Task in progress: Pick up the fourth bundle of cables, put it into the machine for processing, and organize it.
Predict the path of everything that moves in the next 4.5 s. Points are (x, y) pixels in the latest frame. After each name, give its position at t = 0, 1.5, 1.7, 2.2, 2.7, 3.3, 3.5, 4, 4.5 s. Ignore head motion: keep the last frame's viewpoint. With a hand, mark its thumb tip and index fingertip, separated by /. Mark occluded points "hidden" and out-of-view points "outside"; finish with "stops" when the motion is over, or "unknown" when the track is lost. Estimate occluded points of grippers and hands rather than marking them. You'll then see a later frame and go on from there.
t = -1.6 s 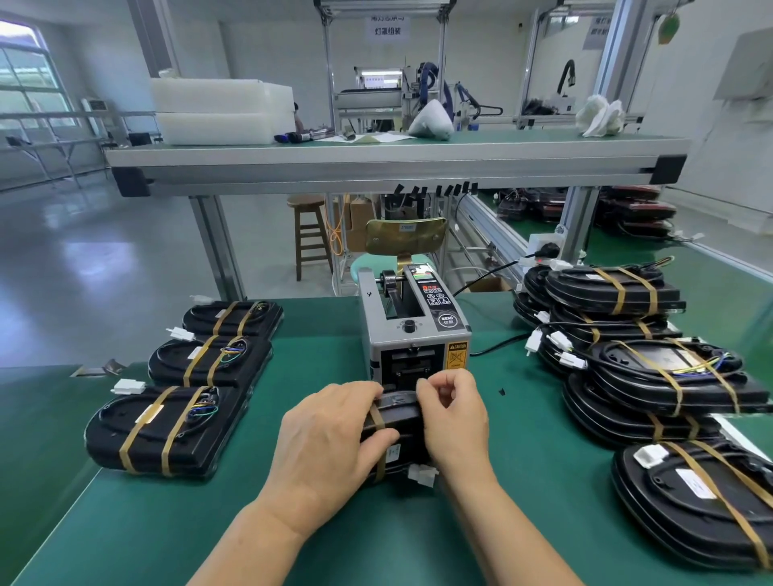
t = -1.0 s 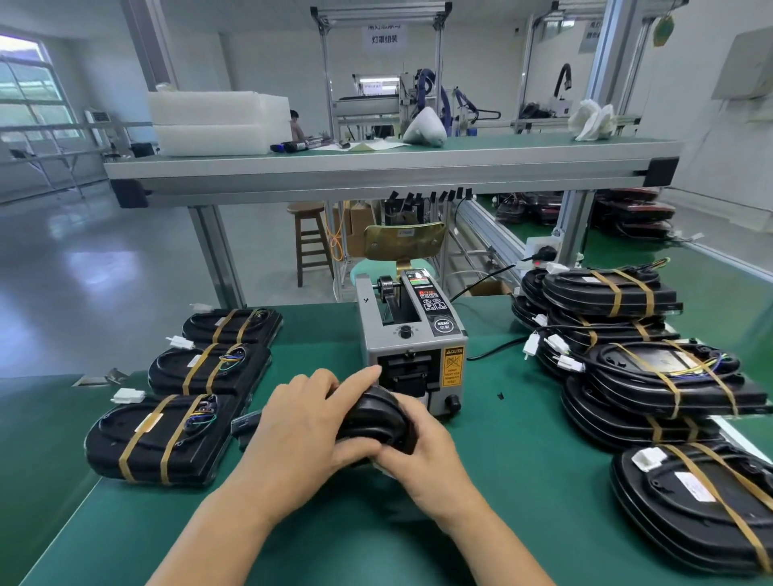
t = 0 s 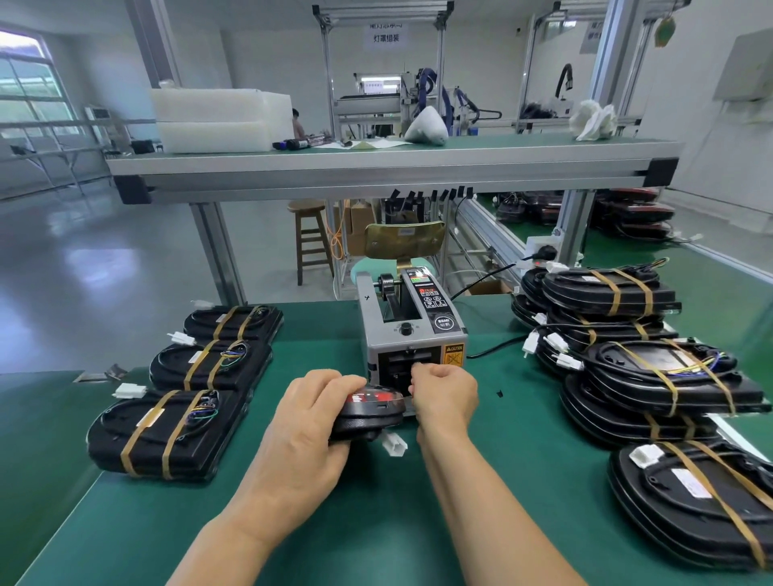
black lamp unit with rubber-banded cable: (355, 418) (345, 410) (345, 410) (343, 413) (366, 420) (367, 436) stops
left hand: (332, 445)/(363, 384) (340, 432)/(360, 378) (338, 426)/(356, 376) (337, 436)/(331, 362) (346, 440)/(338, 365) (348, 476)/(334, 413) (345, 477)/(330, 414) (335, 476)/(321, 417) (351, 471)/(331, 417)
right hand: (418, 368)/(411, 372) (361, 393)/(357, 403) (374, 387)/(373, 396) (390, 386)/(390, 376) (388, 440)/(374, 385) (431, 369)/(419, 374) (428, 371)/(418, 374) (415, 374)/(413, 371) (376, 388)/(372, 395)

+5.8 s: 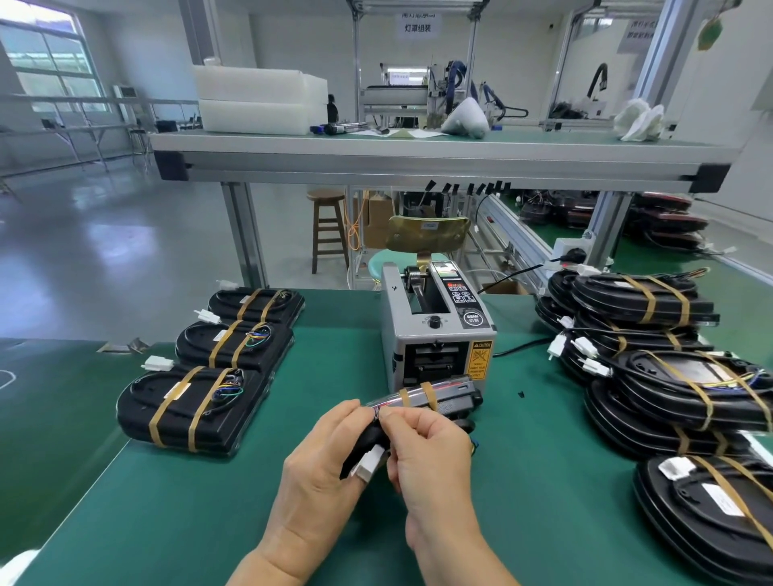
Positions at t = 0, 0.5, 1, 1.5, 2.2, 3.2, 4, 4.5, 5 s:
black lamp unit with rubber-banded cable: (408, 423) (400, 422) (404, 422) (388, 417) stops
left hand: (378, 452)/(376, 409) (379, 453)/(377, 411) (368, 455)/(395, 403) (371, 460)/(367, 382) (403, 434)/(416, 386) (409, 430)/(422, 380) (408, 432)/(430, 384) (411, 428)/(431, 375) (407, 433)/(429, 383)
right hand: (381, 413)/(376, 422) (405, 383)/(419, 370) (456, 368)/(451, 364) (437, 363)/(436, 364) (446, 378)/(443, 376) (438, 376)/(433, 382) (443, 382)/(437, 383) (438, 376)/(435, 377) (436, 378)/(433, 380)

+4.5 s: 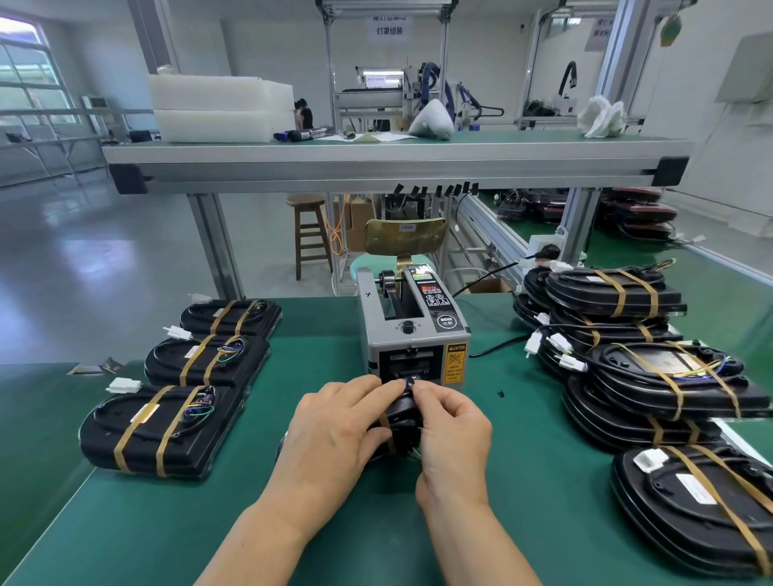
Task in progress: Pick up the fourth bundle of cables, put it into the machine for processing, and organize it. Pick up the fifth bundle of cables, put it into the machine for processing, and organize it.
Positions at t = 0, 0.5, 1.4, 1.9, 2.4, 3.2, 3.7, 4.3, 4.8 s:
black lamp unit with rubber-banded cable: (365, 425) (365, 426) (367, 426) (364, 425) (356, 417) (198, 454) (39, 563) (109, 533) (163, 504)
left hand: (386, 438)/(403, 383) (383, 443)/(403, 391) (386, 443)/(405, 394) (388, 439)/(388, 395) (350, 433)/(312, 365) (147, 443)/(122, 448) outside (27, 505)/(21, 494) (90, 480)/(8, 474)
right hand: (412, 382)/(408, 384) (411, 385)/(406, 387) (420, 386)/(416, 385) (419, 365)/(418, 401) (389, 458)/(400, 402) (244, 453)/(299, 461) (72, 570)/outside (176, 534)/(198, 543) (291, 479)/(284, 497)

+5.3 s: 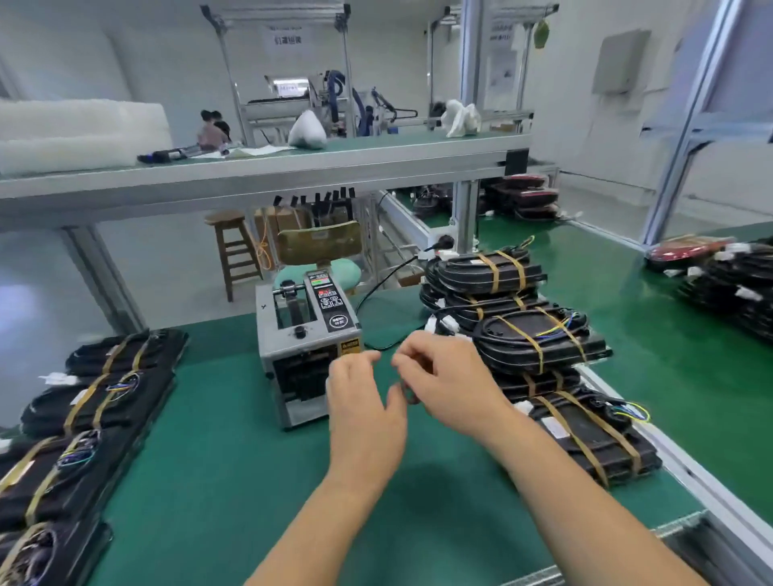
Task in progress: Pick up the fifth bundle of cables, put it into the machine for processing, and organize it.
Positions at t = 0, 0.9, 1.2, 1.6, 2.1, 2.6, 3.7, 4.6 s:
black lamp unit with rubber-banded cable: (589, 437) (431, 413) (352, 406) (269, 426) (199, 432) (201, 431) (204, 427) (213, 423)
left hand: (396, 385)/(379, 356) (404, 426)/(393, 400) (332, 458)/(321, 405) (258, 389)/(244, 337) (185, 399)/(161, 370) (182, 396)/(167, 380) (190, 382)/(185, 365) (195, 383)/(190, 363)
right hand: (399, 360)/(399, 374) (482, 369)/(489, 363) (399, 382)/(394, 387) (299, 385)/(295, 391) (336, 383)/(329, 383) (322, 367)/(319, 372) (319, 367)/(317, 375) (225, 359)/(216, 371)

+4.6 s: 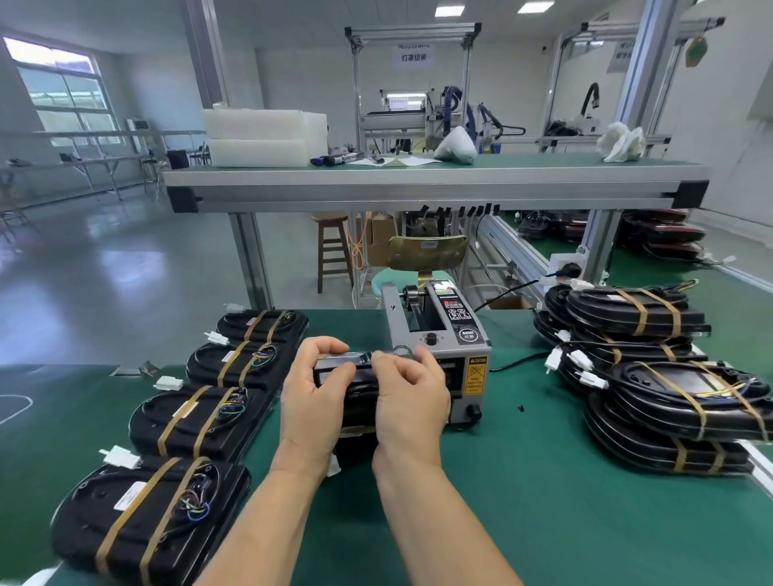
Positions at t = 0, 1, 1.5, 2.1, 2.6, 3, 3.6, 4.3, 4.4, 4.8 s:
black lamp unit with rubber-banded cable: (354, 408) (353, 407) (349, 407) (361, 403) (371, 401) (415, 400) (435, 405) (433, 416) (422, 418) (404, 431)
gray automatic tape dispenser: (435, 346) (435, 346) (435, 346) (435, 347) (490, 345) stops
small piece of black tape: hidden hidden hidden hidden hidden hidden hidden hidden (473, 374) (411, 369)
left hand: (350, 368)/(350, 350) (358, 359)/(343, 351) (353, 351)/(325, 352) (355, 349)/(331, 352) (365, 345)/(340, 347) (404, 339)/(381, 345) (426, 344)/(402, 352) (412, 356)/(423, 363) (388, 359)/(404, 364) (401, 427)/(385, 410)
right hand: (374, 351)/(367, 362) (363, 366)/(358, 376) (441, 288)/(482, 279) (432, 307)/(459, 296) (488, 306)/(516, 305) (572, 312)/(562, 318) (509, 375)/(506, 382) (503, 378)/(502, 380) (479, 370)/(482, 375) (415, 364)/(417, 361)

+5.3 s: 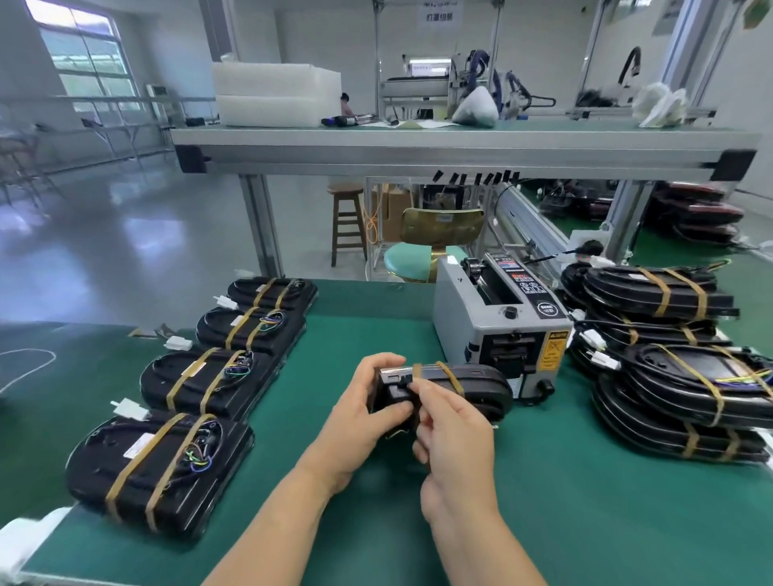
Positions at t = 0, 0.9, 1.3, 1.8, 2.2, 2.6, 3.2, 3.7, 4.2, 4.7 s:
small piece of black tape: (405, 381) (386, 374) (384, 374) hidden hidden hidden hidden hidden hidden hidden
left hand: (410, 412)/(408, 367) (402, 413)/(401, 369) (393, 406)/(402, 371) (387, 364)/(398, 369) (404, 357)/(398, 366) (445, 362)/(442, 344) (459, 402)/(460, 354) (463, 402)/(455, 374) (459, 374)/(450, 379) (469, 371)/(450, 373)
right hand: (414, 387)/(409, 392) (393, 378)/(387, 385) (390, 378)/(389, 390) (411, 376)/(403, 385) (523, 360)/(517, 358) (514, 355)/(513, 358) (482, 375)/(483, 374) (471, 380)/(471, 377) (473, 384)/(467, 384) (486, 390)/(483, 391)

